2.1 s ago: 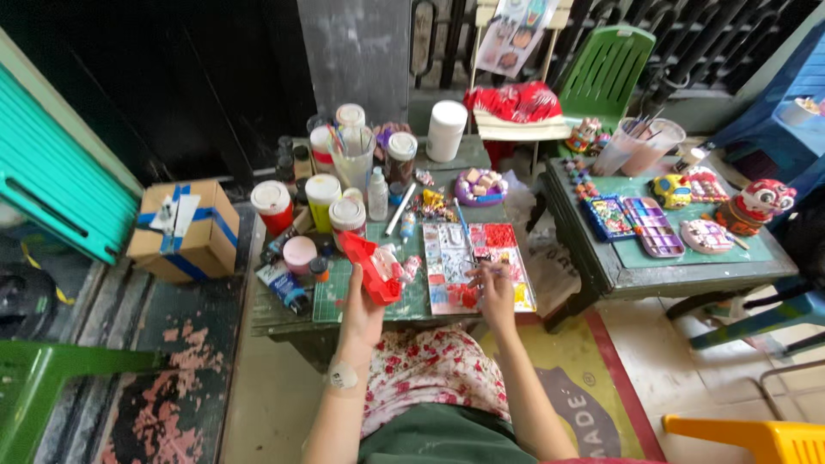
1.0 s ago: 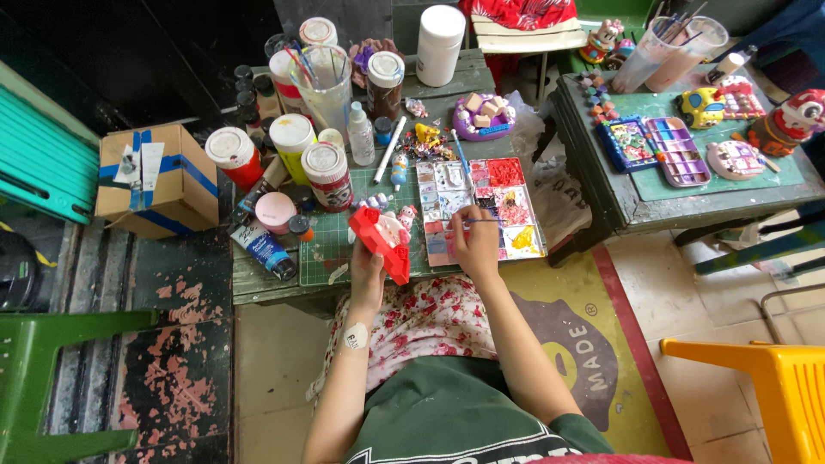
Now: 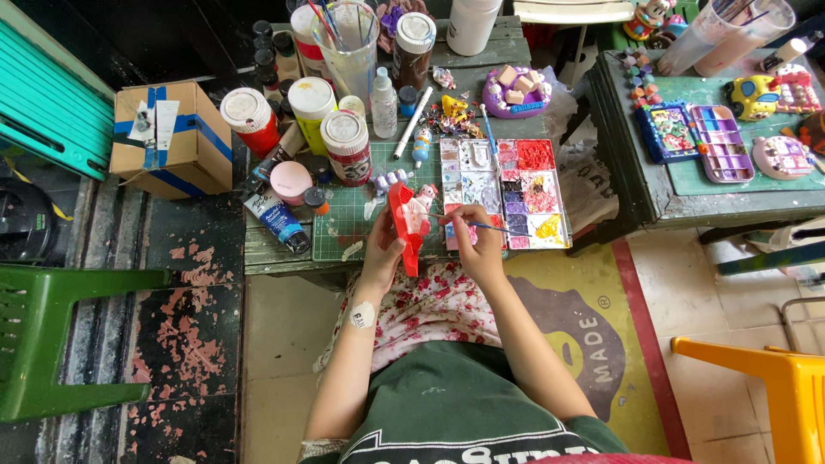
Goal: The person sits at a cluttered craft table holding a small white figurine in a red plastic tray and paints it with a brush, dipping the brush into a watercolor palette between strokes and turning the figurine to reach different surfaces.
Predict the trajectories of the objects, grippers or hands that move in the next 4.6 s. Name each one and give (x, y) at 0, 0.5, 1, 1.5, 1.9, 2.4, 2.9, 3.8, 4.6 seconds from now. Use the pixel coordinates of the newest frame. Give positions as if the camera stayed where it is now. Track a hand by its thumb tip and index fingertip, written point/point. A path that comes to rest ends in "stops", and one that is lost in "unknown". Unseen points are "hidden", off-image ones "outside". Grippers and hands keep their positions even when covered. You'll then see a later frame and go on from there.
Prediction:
thin blue paintbrush: (483, 226) (495, 225) (480, 226) (482, 229) (480, 231) (469, 237) (466, 244) (466, 246) (466, 254)
right hand: (456, 217)/(454, 216) (462, 215)/(459, 215) (457, 219)/(456, 220) (458, 219)/(456, 221) (456, 223)/(455, 222) (444, 231)/(443, 228) (441, 231)/(438, 225) (439, 237)/(438, 231) (438, 243)/(437, 236)

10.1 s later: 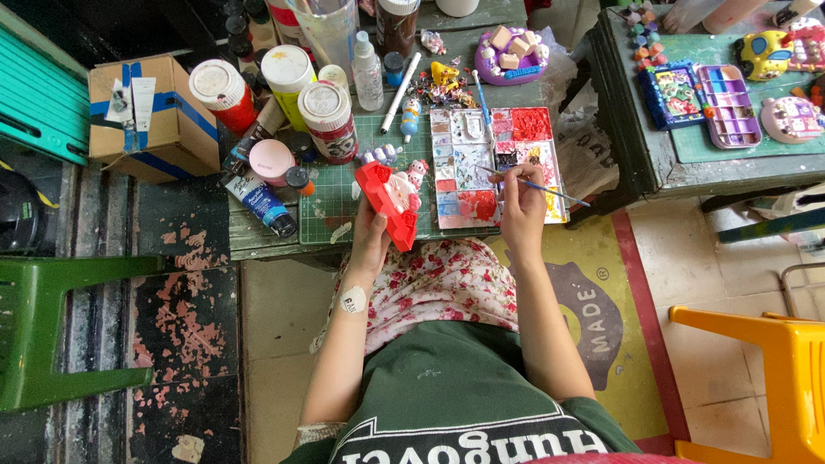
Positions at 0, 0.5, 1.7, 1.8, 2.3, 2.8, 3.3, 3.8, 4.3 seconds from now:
thin blue paintbrush: (532, 186) (491, 169) (458, 197) (458, 197) (456, 195) (454, 203) stops
right hand: (508, 173)/(511, 173) (464, 169)/(468, 170) (429, 201)/(431, 193) stops

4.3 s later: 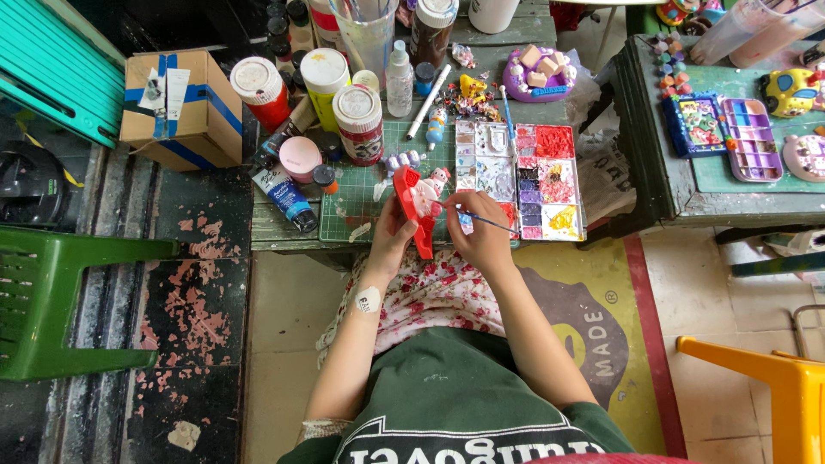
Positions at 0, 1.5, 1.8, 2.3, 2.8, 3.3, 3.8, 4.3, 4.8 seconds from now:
red tray with white figurine: (415, 209) (417, 211) (417, 212) (418, 211) (421, 209) (420, 209) (401, 203) (342, 211) (332, 191)
thin blue paintbrush: (476, 217) (473, 224) (473, 224) (478, 216) (497, 193) (541, 167) (529, 164) (529, 171) (592, 159)
left hand: (412, 224)/(407, 188) (416, 224)/(412, 190) (416, 225)/(411, 190) (418, 225)/(413, 189) (418, 222)/(416, 190) (413, 219)/(410, 185) (376, 209)/(404, 183) (304, 220)/(348, 187) (283, 194)/(339, 159)
right hand: (448, 208)/(449, 203) (443, 214)/(445, 206) (447, 215)/(449, 207) (452, 209)/(453, 203) (470, 193)/(471, 186) (520, 159)/(521, 162) (495, 173)/(500, 169) (501, 176)/(503, 172) (557, 145)/(558, 147)

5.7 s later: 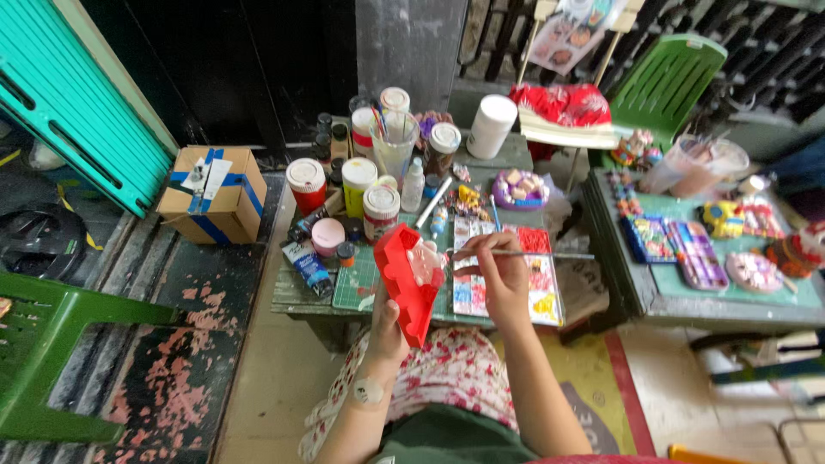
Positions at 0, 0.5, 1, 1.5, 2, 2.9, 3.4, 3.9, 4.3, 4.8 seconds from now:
red tray with white figurine: (409, 280) (428, 293) (427, 305) (418, 304) (373, 276) (370, 287) (405, 297) (407, 296) (408, 296) (403, 301)
thin blue paintbrush: (518, 254) (526, 277) (528, 293) (531, 283) (510, 273) (504, 280) (507, 273) (498, 291) (497, 295) (499, 304)
left hand: (388, 308)/(409, 246) (421, 327)/(413, 254) (427, 343)/(407, 268) (429, 338)/(399, 268) (366, 278)/(364, 261) (372, 298)/(356, 262) (394, 321)/(394, 262) (407, 333)/(386, 264) (414, 330)/(388, 259) (413, 334)/(383, 265)
right hand: (480, 249)/(485, 246) (478, 273)/(493, 267) (474, 278)/(485, 275) (493, 276)/(505, 274) (481, 262)/(483, 260) (479, 274)/(482, 273) (488, 269)/(484, 266) (461, 277)/(459, 275) stops

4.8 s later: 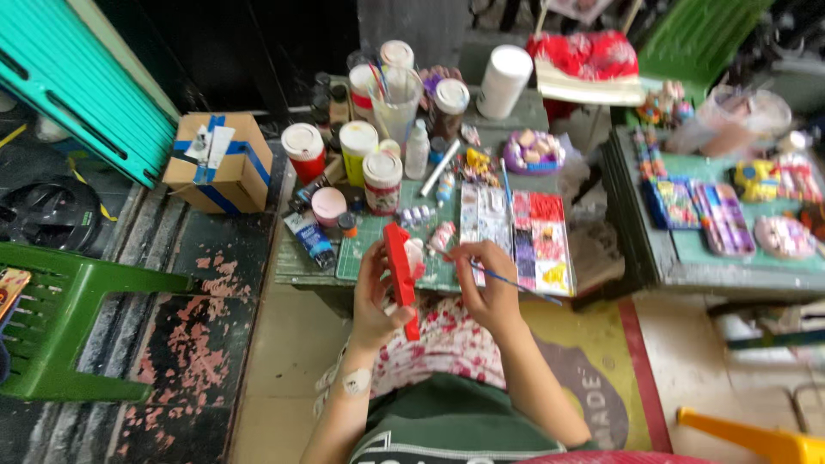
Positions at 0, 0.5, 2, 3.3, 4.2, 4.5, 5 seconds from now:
red tray with white figurine: (404, 276) (404, 268) (404, 273) (414, 283) (377, 277) (345, 279) (345, 278)
thin blue paintbrush: (501, 278) (483, 268) (496, 278) (503, 290) (532, 263) (532, 254) (514, 239)
left hand: (412, 310)/(384, 239) (415, 307)/(389, 233) (410, 311)/(382, 232) (423, 321)/(395, 240) (372, 305)/(367, 242) (330, 298)/(341, 246) (332, 294)/(339, 244)
right hand: (459, 254)/(456, 251) (445, 251)/(443, 246) (452, 250)/(447, 246) (456, 264)/(451, 261) (509, 259)/(512, 258) (500, 251)/(502, 253) (488, 241)/(491, 239)

